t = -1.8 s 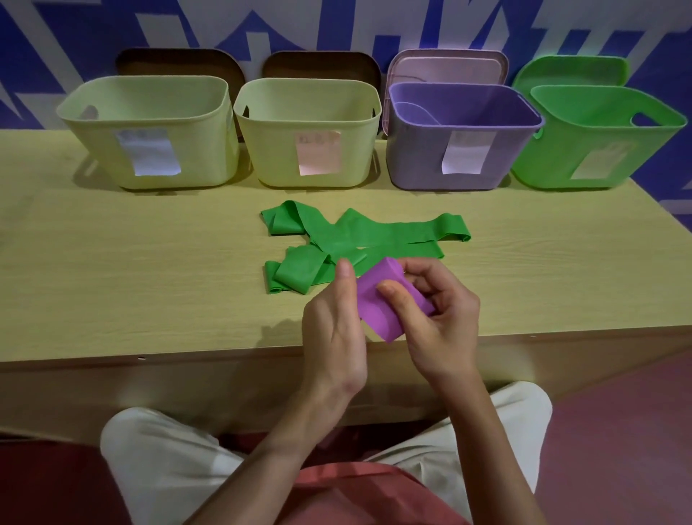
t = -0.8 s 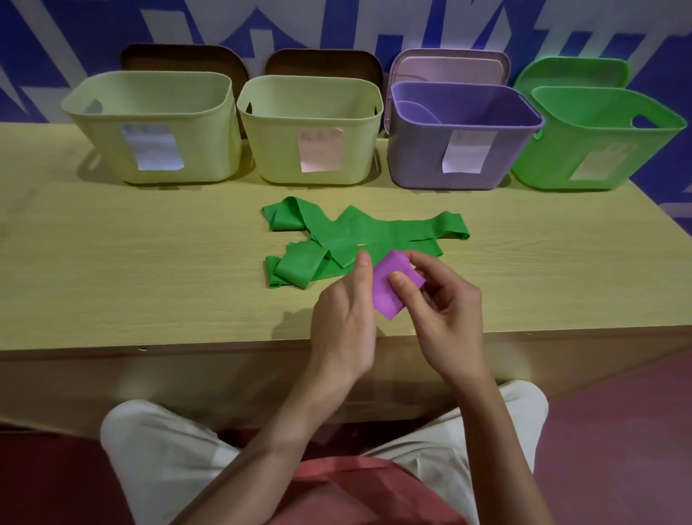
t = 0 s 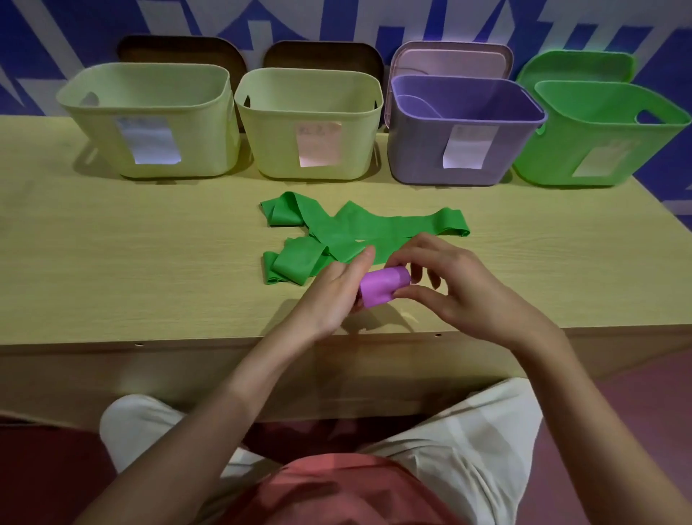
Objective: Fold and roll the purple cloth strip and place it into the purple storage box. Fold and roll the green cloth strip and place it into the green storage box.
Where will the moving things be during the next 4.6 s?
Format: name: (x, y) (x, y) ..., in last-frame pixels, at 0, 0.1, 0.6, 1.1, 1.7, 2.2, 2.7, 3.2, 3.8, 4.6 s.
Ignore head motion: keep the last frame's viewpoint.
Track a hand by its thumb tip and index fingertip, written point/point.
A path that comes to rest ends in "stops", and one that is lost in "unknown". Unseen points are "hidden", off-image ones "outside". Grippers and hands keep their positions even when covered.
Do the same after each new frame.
purple cloth strip: (384, 286) (385, 279) (392, 268) (390, 222) (411, 153) (462, 84) (442, 142) (449, 138) (466, 74) hidden
green cloth strip: (407, 225) (407, 225) (407, 225) (407, 225) (407, 225) (407, 225) (407, 225) (407, 225) (407, 225) (413, 211)
left hand: (373, 245)/(361, 296) (363, 245)/(360, 296) (378, 271)/(388, 278) (378, 223)/(388, 227) (405, 167)/(403, 153) (455, 104)/(452, 91) (445, 151)/(428, 145) (453, 149)/(437, 137) (435, 79)/(436, 76) (358, 201)/(363, 197)
right hand: (391, 289)/(385, 266) (397, 280)/(389, 261) (402, 272)/(392, 250) (398, 226)/(388, 211) (459, 116)/(450, 125) (498, 111)/(493, 119) (499, 109)/(492, 127) (499, 108)/(491, 132) (490, 100)/(486, 90) (460, 220)/(467, 214)

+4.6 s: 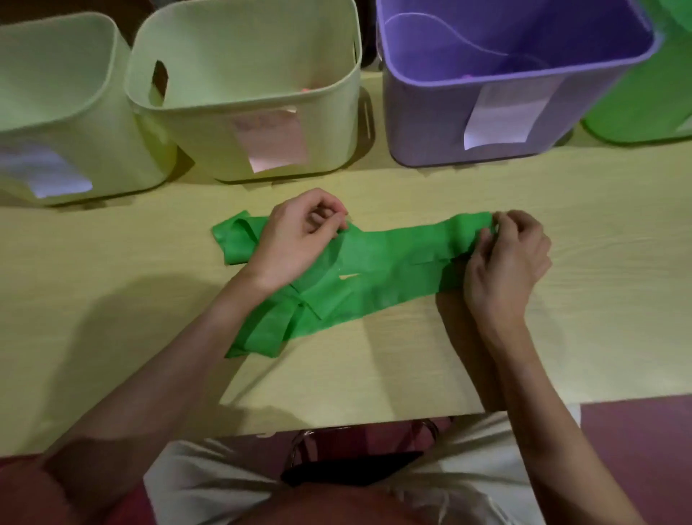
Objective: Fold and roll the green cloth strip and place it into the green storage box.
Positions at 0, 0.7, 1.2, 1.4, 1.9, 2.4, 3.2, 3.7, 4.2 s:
green cloth strip: (416, 241) (405, 282) (372, 284) (404, 289) (450, 347) (464, 260) (461, 313) (461, 323) (463, 327)
left hand: (340, 219)/(346, 214) (340, 270)/(343, 255) (307, 255)/(307, 240) (316, 259)/(349, 293) (418, 241)/(426, 257) (460, 191)/(471, 182) (446, 374)/(452, 359) (450, 403)/(452, 391) (451, 414)/(445, 401)
right hand: (488, 232)/(500, 214) (466, 245)/(501, 206) (456, 172)/(508, 95) (458, 177)/(518, 78) (526, 419)/(516, 351) (508, 328)/(495, 321) (483, 400)/(471, 372) (479, 410)/(476, 398) (479, 411)/(476, 403)

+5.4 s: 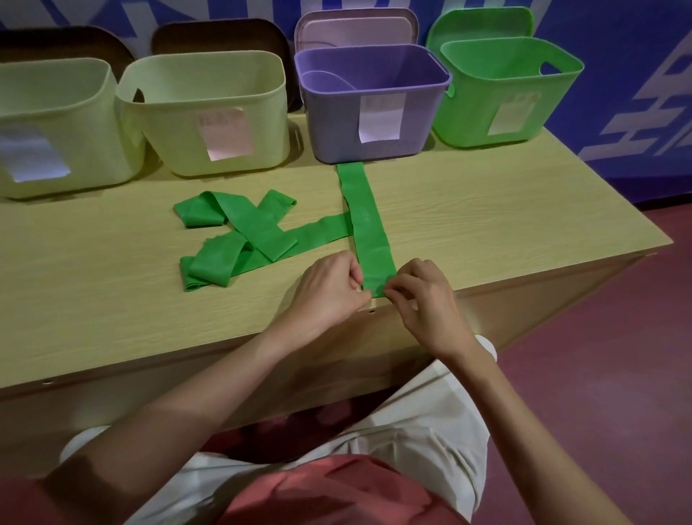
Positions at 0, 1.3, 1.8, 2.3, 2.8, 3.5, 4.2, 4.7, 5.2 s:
green cloth strip: (367, 227) (364, 222) (364, 219) (364, 216) (344, 240) (322, 253) (317, 275) (305, 271) (319, 273)
left hand: (366, 292)/(361, 282) (368, 295)/(363, 261) (359, 278)/(358, 247) (365, 266)/(364, 262) (331, 260)/(337, 259) (309, 242)/(313, 234) (293, 224)/(311, 236) (285, 222)/(294, 262) (285, 214)/(284, 268)
right hand: (389, 290)/(388, 289) (395, 285)/(390, 271) (385, 272)/(385, 267) (382, 277)/(379, 265) (355, 265)/(355, 252) (338, 244)/(335, 236) (323, 233)/(326, 227) (314, 232)/(305, 216) (318, 229)/(325, 230)

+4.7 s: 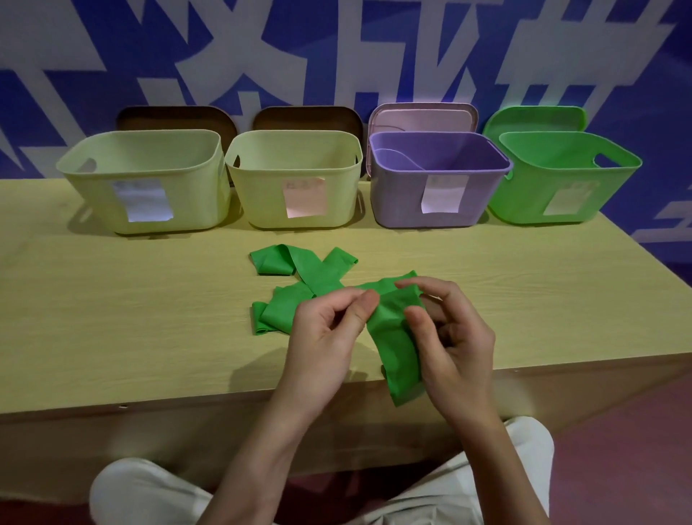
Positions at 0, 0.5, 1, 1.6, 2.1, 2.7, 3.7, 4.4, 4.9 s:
green cloth strip: (396, 338) (407, 341) (404, 341) (394, 335) (396, 334) (408, 347) (398, 346) (398, 356) (403, 357)
left hand: (379, 290)/(385, 328) (383, 284)/(370, 330) (381, 293)/(380, 321) (366, 280)/(367, 321) (371, 285)/(376, 310) (372, 286)/(382, 312) (362, 285)/(374, 314) (363, 276)/(376, 318) (376, 286)/(389, 326)
right hand: (408, 303)/(401, 287) (409, 299)/(416, 302) (401, 304)/(405, 301) (396, 299)/(396, 289) (398, 303)/(401, 291) (407, 305)/(406, 303) (404, 303)/(405, 304) (400, 308)/(404, 302) (405, 312)/(413, 311)

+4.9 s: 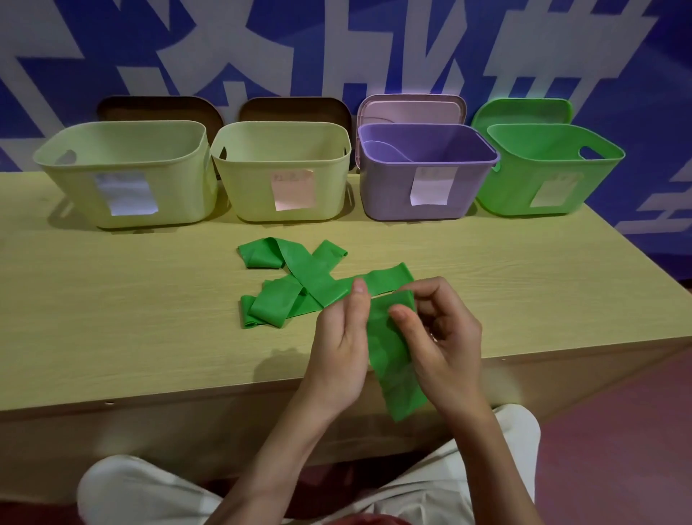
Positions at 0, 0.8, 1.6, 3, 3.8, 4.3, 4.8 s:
green cloth strip: (390, 346) (395, 340) (384, 336) (377, 325) (382, 338) stops
left hand: (364, 277)/(377, 316) (373, 280)/(373, 327) (361, 274)/(358, 328) (352, 263)/(362, 307) (348, 274)/(351, 330) (358, 272)/(386, 331) (356, 270)/(367, 324)
right hand: (392, 302)/(400, 301) (396, 304)/(399, 310) (387, 307)/(387, 297) (380, 307)/(374, 292) (374, 308)/(379, 301) (384, 306)/(382, 298) (388, 305)/(388, 274)

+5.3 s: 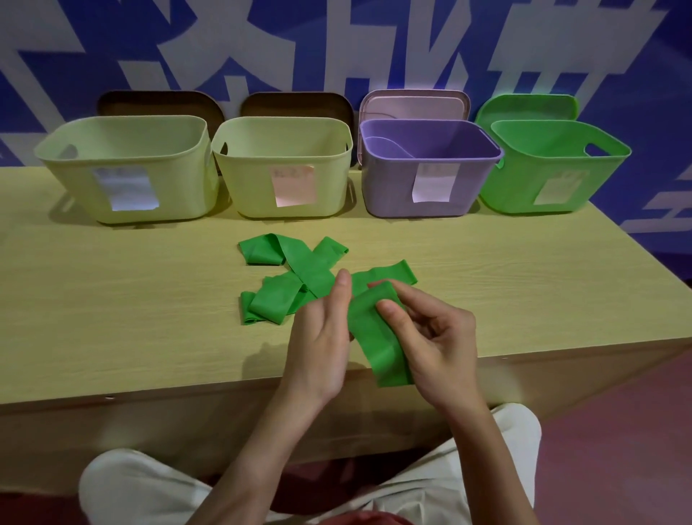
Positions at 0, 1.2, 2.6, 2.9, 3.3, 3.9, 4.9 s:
green cloth strip: (378, 331) (365, 331) (361, 317) (358, 317) (360, 321) (352, 310) (349, 261)
left hand: (347, 263)/(379, 315) (342, 280)/(345, 326) (331, 267)/(343, 313) (336, 274)/(351, 305) (345, 284)/(343, 330) (336, 276)/(347, 301) (333, 256)/(348, 270)
right hand: (381, 305)/(377, 278) (371, 299)/(358, 296) (370, 312)/(380, 264) (365, 305)/(359, 281) (355, 307)/(362, 310) (360, 308)/(358, 273) (359, 260)/(349, 249)

